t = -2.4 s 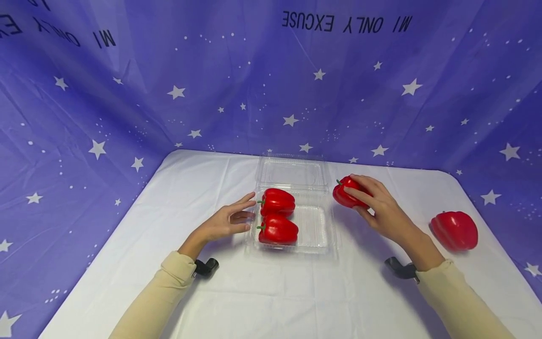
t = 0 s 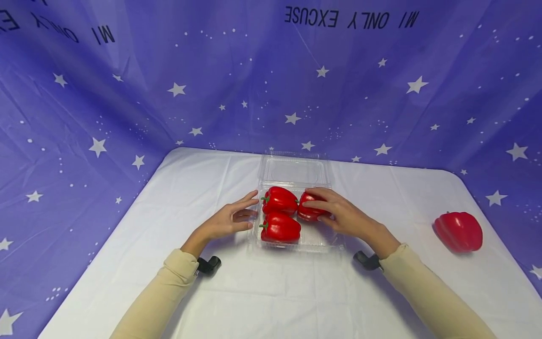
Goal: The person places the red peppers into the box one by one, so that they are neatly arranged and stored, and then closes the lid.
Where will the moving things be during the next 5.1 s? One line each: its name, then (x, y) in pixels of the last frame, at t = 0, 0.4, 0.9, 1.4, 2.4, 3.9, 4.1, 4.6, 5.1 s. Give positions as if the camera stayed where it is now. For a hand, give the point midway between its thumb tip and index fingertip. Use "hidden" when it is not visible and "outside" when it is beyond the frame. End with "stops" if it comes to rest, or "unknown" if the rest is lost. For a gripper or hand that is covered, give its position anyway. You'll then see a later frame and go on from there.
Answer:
right hand: (311, 214) (310, 215) (310, 215) (312, 213) (384, 207) (459, 223) stops

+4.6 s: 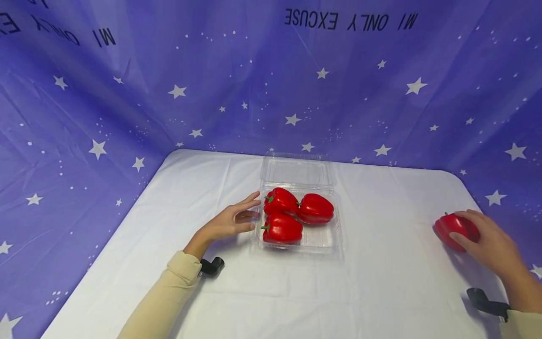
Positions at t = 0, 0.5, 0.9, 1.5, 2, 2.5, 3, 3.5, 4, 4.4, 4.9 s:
red bell pepper: (456, 232) (456, 233) (455, 233) (434, 221) (402, 217) (382, 218) (353, 215) (328, 223) (323, 227) stops
right hand: (456, 225) (458, 225) (456, 224) (433, 218) (401, 221) (381, 226) (352, 224) (326, 233) (320, 236) (315, 236) (315, 238)

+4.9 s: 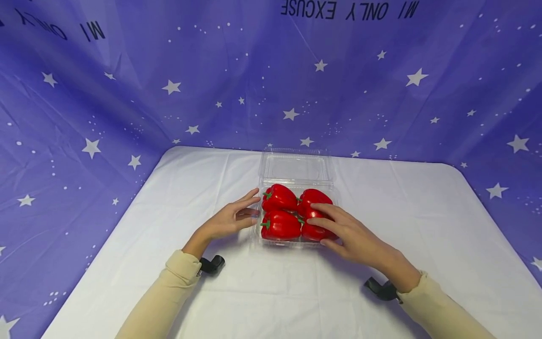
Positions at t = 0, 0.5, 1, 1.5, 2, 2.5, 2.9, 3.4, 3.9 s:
right hand: (314, 235) (313, 236) (313, 234) (314, 234) (316, 233) (319, 228) (337, 202) (342, 173) (340, 162)

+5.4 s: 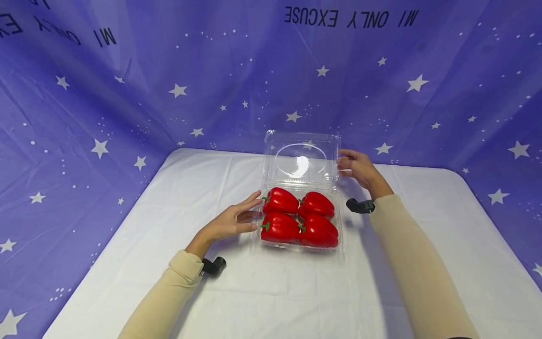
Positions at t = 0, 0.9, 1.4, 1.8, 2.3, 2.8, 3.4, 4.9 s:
left hand: (258, 215) (258, 212) (246, 197) (243, 182) (251, 151) (258, 141) (257, 142) (257, 151)
right hand: (337, 156) (340, 149) (338, 148) (339, 149) (338, 148) (339, 151) (339, 150) (351, 158)

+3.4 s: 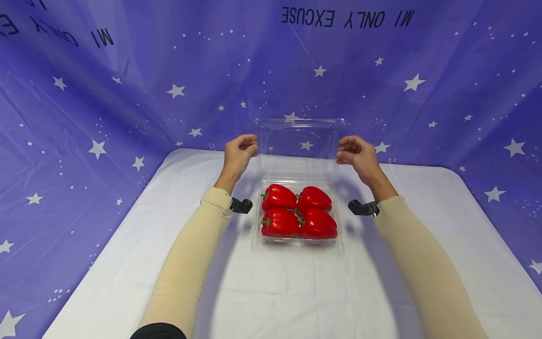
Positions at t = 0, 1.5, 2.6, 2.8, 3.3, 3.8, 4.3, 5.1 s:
clear plastic box with hinged lid: (298, 192) (300, 198) (300, 198) (300, 198) stops
left hand: (255, 142) (255, 151) (256, 159) (257, 163) (256, 169) (257, 176) (258, 187) (258, 192)
right hand: (336, 150) (349, 158) (351, 167) (351, 169) (349, 173) (350, 182) (351, 192) (348, 200)

